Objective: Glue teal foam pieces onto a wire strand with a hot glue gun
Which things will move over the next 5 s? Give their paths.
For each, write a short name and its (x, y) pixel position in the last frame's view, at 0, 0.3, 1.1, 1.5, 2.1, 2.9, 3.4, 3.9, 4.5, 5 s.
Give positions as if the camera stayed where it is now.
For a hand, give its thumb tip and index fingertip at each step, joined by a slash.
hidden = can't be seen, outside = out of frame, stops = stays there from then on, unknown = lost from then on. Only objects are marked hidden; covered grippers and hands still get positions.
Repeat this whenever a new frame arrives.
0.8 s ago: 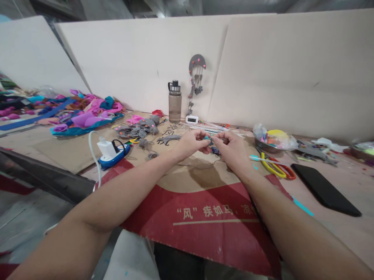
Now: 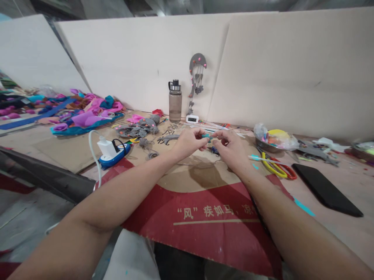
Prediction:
teal foam star on wire strand: (207, 137) (207, 137) (206, 139) (207, 140) (204, 142) (209, 138) (209, 142) (212, 146) (208, 144) (209, 144)
left hand: (210, 139)/(207, 140) (211, 139)/(208, 141) (206, 136)/(206, 137) (209, 138)/(205, 139) (206, 140)/(205, 140) (214, 140)/(208, 139) (215, 144)/(214, 142) (217, 144)/(215, 143) (212, 142)/(208, 143) (213, 142)/(210, 143)
right hand: (215, 141)/(212, 138) (217, 142)/(212, 138) (214, 141)/(207, 135) (218, 138)/(208, 137) (216, 139)/(208, 139) (217, 136)/(216, 138) (215, 135)/(216, 140) (214, 134)/(221, 144) (208, 139)/(212, 137) (213, 138)/(214, 143)

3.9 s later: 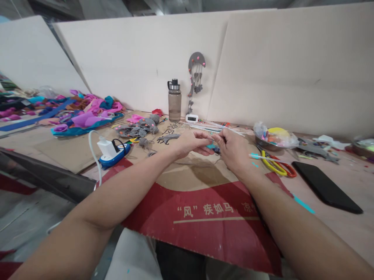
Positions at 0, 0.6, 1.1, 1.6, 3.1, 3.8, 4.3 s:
teal foam star on wire strand: (211, 145) (207, 143) (208, 143) (211, 143) (172, 104) (160, 91) (191, 114)
blue hot glue gun: (217, 150) (217, 150) (217, 150) (217, 150) (217, 150) (225, 152) hidden
left hand: (216, 142)/(214, 142) (212, 141)/(207, 142) (212, 141)/(210, 142) (215, 143)/(212, 142) (167, 99)/(169, 102) (152, 87)/(158, 88) (189, 110)/(188, 112)
right hand: (213, 133)/(220, 143) (207, 138)/(211, 135) (212, 137)/(213, 142) (212, 137)/(215, 143) (196, 150)/(196, 160) (223, 156)/(233, 157) unknown

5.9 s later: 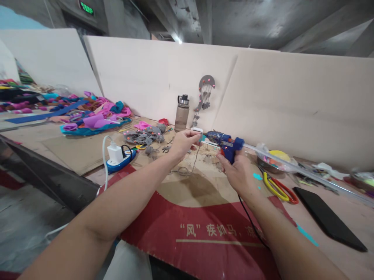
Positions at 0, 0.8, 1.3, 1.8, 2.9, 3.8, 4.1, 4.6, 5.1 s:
teal foam star on wire strand: (203, 138) (203, 138) (203, 137) (201, 137) (202, 136) (217, 152) (218, 153) stops
blue hot glue gun: (228, 145) (229, 145) (229, 145) (229, 146) (230, 156) (222, 165) stops
left hand: (203, 135)/(201, 137) (202, 135)/(201, 137) (202, 135)/(201, 136) (202, 134)/(200, 135) (201, 135)/(201, 135) (214, 152)/(215, 151) (218, 153)/(218, 153) (216, 152)/(216, 153) (216, 153)/(215, 154)
right hand: (220, 154)/(223, 148) (220, 154)/(223, 149) (220, 154)/(224, 150) (220, 154)/(223, 150) (220, 160)/(225, 162) (220, 152)/(222, 154) (222, 152)/(222, 155) (220, 153)/(221, 158) (219, 154)/(220, 159)

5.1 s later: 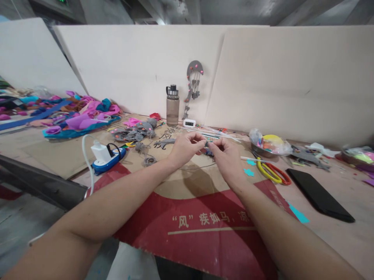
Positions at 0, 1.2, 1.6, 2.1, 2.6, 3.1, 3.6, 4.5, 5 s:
teal foam star on wire strand: (207, 145) (207, 147) (207, 147) (205, 147) (207, 147) (207, 145) (209, 145) (206, 139) (194, 122)
left hand: (206, 142)/(206, 143) (209, 141)/(207, 146) (209, 142)/(204, 147) (206, 143)/(203, 145) (208, 142)/(207, 145) (205, 142)/(206, 144) (209, 145)/(209, 145) (204, 139)/(203, 140) (190, 120)/(189, 121)
right hand: (209, 143)/(211, 149) (210, 143)/(213, 148) (208, 144)/(211, 149) (206, 144)/(208, 149) (209, 143)/(212, 148) (213, 144)/(214, 143) (213, 142)/(214, 144) (204, 146)/(202, 152) (214, 141)/(212, 148)

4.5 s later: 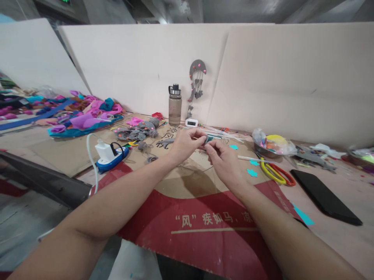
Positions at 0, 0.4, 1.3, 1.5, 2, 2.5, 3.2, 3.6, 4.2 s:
teal foam star on wire strand: (209, 139) (197, 121) (191, 117) (191, 118) (196, 121) stops
blue hot glue gun: (212, 154) (212, 154) (224, 133) (227, 126) (222, 130) stops
left hand: (208, 139)/(207, 139) (193, 119)/(192, 121) (189, 116)/(187, 117) (188, 117)/(188, 118) (194, 120)/(193, 121) stops
right hand: (207, 146)/(205, 152) (217, 140)/(216, 148) unknown

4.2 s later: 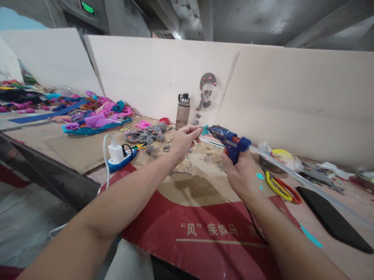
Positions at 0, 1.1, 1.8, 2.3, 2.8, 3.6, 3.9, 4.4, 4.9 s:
teal foam star on wire strand: (205, 131) (206, 132) (211, 139) (219, 148) (219, 150) stops
blue hot glue gun: (233, 143) (234, 143) (223, 165) stops
left hand: (205, 129)/(202, 130) (204, 130)/(203, 131) (208, 139)/(208, 138) (216, 150)/(215, 148) (219, 149)/(218, 150) (221, 149)/(217, 151) (219, 149)/(216, 151) (218, 151)/(216, 152) (218, 152)/(217, 153)
right hand: (223, 152)/(226, 146) (225, 152)/(227, 147) (221, 159)/(228, 166) (218, 152)/(225, 152) (224, 152)/(223, 152) (225, 152)/(225, 154) stops

